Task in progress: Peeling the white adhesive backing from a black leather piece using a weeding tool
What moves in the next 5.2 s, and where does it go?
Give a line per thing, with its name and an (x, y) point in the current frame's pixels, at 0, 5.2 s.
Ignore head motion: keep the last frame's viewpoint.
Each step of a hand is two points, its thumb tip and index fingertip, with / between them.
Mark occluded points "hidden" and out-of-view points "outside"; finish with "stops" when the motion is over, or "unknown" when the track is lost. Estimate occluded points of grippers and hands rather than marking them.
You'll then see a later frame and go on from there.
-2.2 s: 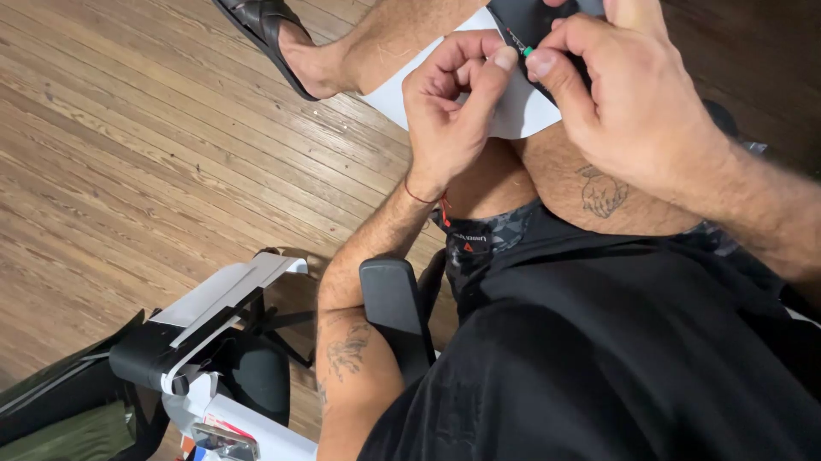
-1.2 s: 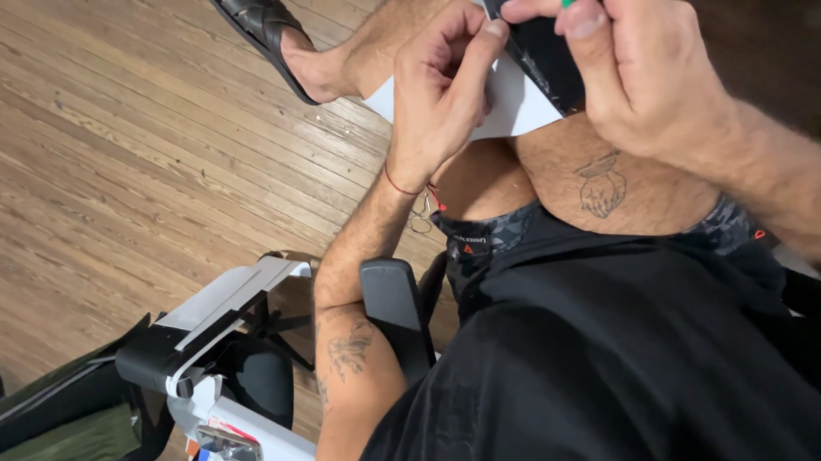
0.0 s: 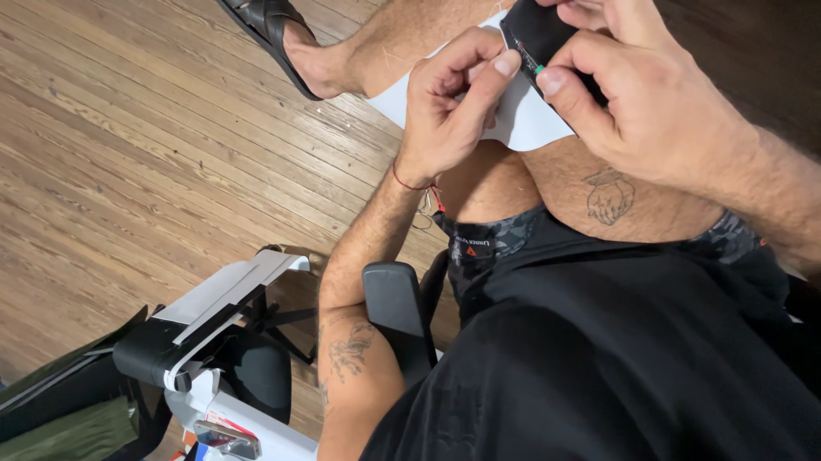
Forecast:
black and white leather strip: (532, 83) (528, 65)
left hand: (510, 56)/(509, 82) (550, 133)/(526, 123)

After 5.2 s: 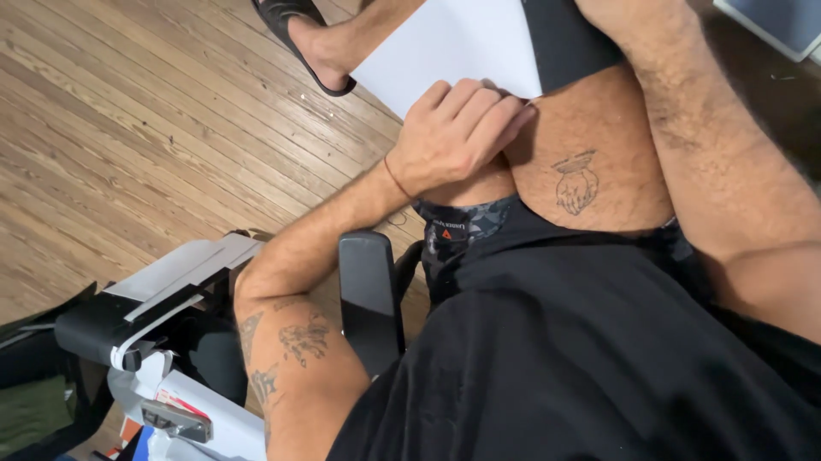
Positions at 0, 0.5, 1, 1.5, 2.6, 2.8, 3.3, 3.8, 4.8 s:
black and white leather strip: (520, 45) (502, 58) (487, 70) (475, 74) (484, 50) (469, 50) (466, 59) (474, 68) (473, 87)
green-handled weeding tool: hidden hidden (550, 81) (544, 100) (558, 73) (556, 74) (552, 75) (549, 76) outside
left hand: (535, 112)/(513, 102) (496, 143)/(506, 146) (507, 183)/(500, 170) (488, 172)/(481, 167) (222, 69)/outside (385, 14)/outside outside (482, 41)/(447, 0) (459, 63)/(465, 61)

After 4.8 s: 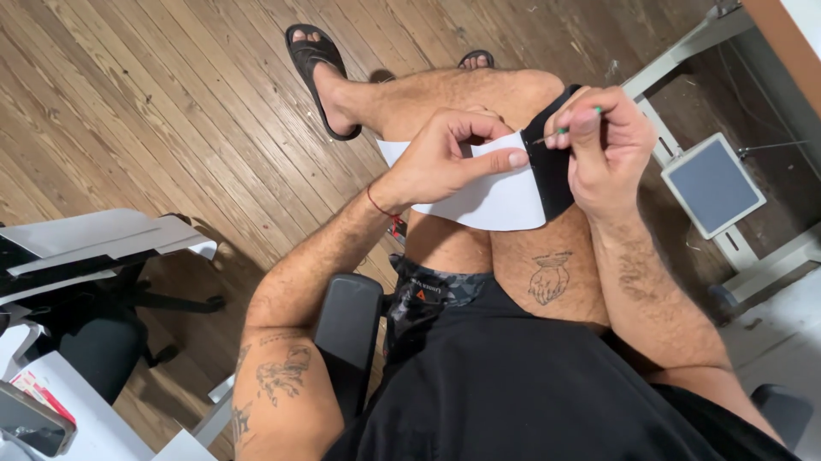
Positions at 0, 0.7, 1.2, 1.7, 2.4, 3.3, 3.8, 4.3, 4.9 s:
black and white leather strip: (523, 183) (530, 180) (555, 182) (564, 170) (574, 165) (576, 167) (550, 167) (534, 175) (548, 170)
green-handled weeding tool: (567, 129) (580, 102) (632, 92) (662, 120) (642, 164) (628, 168) (607, 158) (592, 157) (683, 153)
left hand: (524, 161)/(524, 161) (521, 145)/(525, 96) (563, 119)/(540, 129) (512, 72)/(538, 33) (554, 71)/(532, 64) (567, 160)/(562, 143) (557, 168)/(526, 114) (525, 112)/(504, 106) (421, 199)/(415, 185)
right hand: (579, 108)/(563, 123) (607, 75)/(584, 94) (672, 68)/(636, 84) (697, 115)/(667, 105) (573, 181)/(632, 156) (569, 183)/(609, 168) (546, 180)/(590, 153) (527, 190)/(569, 155) (638, 156)/(672, 141)

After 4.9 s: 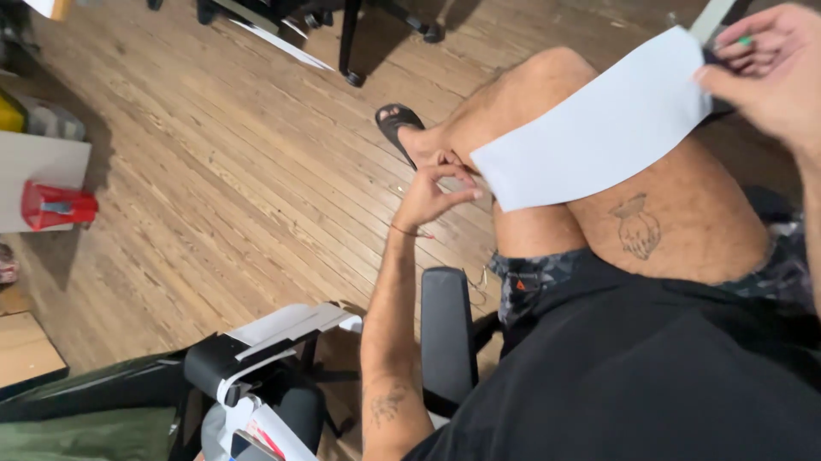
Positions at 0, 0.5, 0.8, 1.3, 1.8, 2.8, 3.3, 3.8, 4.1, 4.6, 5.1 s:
black and white leather strip: (603, 128) (601, 122) (580, 108) (594, 109) (622, 83) (384, 172) (373, 318) outside outside outside outside
green-handled weeding tool: (744, 42) (616, 121) (543, 151) (697, 55) (676, 58) outside (575, 214) (555, 355) (534, 395) outside outside
left hand: (481, 195)/(474, 187) (517, 172)/(508, 151) (426, 187)/(412, 187) (426, 177)/(419, 127) (572, 109)/(600, 94) (349, 207)/(360, 208) (329, 311)/(318, 303) outside outside outside outside
right hand: (693, 71)/(725, 39) (582, 148)/(582, 121) (523, 189)/(525, 156) (651, 140)/(673, 50) (687, 93)/(653, 63) (761, 24)/(754, 9) (560, 226)/(583, 207) (534, 361)/(560, 354) (526, 394)/(530, 398) outside outside

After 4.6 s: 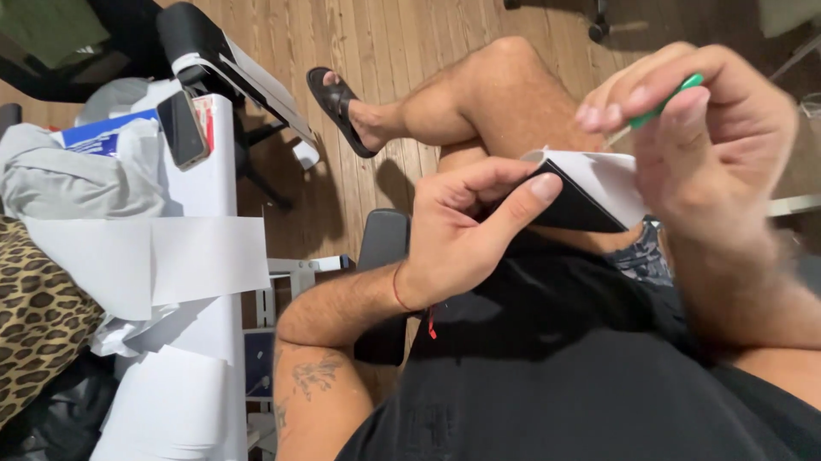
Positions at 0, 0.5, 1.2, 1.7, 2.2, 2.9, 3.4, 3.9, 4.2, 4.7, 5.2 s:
black and white leather strip: (580, 199) (579, 213) (563, 225) (571, 226) (569, 225) (570, 230) (566, 229) (566, 229) (576, 230) (578, 230) (571, 223)
green-handled weeding tool: (652, 111) (644, 151) (620, 154) (636, 154) (624, 159) (594, 135) (623, 149) (625, 153) (614, 140) (593, 138) (629, 143)
left hand: (549, 188)/(553, 171) (567, 212)/(576, 195) (557, 200)/(558, 176) (565, 201)/(563, 176) (560, 201)/(562, 175) (556, 190)/(558, 165) (556, 188)/(558, 164) (559, 190)/(560, 167) (563, 190)/(565, 165) (563, 187)/(567, 167) (557, 184)/(560, 158)
right hand: (681, 102)/(632, 104) (691, 141)/(642, 145) (660, 150)/(624, 149) (678, 148)/(645, 150) (662, 155)/(630, 158) (616, 118)/(585, 137) (661, 146)/(621, 146) (655, 152)/(622, 151) (645, 125)/(609, 140) (616, 118)/(585, 140) (673, 138)/(631, 140)

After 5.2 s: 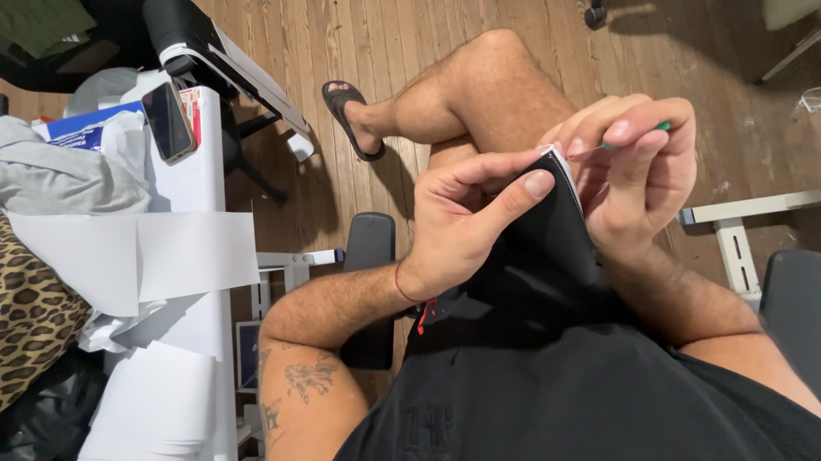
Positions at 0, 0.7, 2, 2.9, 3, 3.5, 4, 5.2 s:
black and white leather strip: (554, 224) (557, 225) (558, 215) (546, 210) (546, 211) (548, 210) (546, 207) (480, 129)
green-handled weeding tool: (613, 142) (590, 139) (634, 184) (643, 204) (646, 209) (651, 220) (642, 215) hidden
left hand: (541, 183)/(544, 156) (538, 185)/(541, 157) (551, 191)/(558, 190) (551, 208)/(562, 209) (551, 205)/(562, 213) (548, 200)/(565, 214) (550, 201)/(565, 209) (537, 47)/(541, 51)
right hand: (657, 138)/(615, 139) (620, 121)/(584, 139) (673, 190)/(623, 177) (684, 212)/(630, 206) (691, 220)/(634, 212) (688, 236)/(634, 223) (673, 233)/(631, 215) (649, 6)/(645, 18)

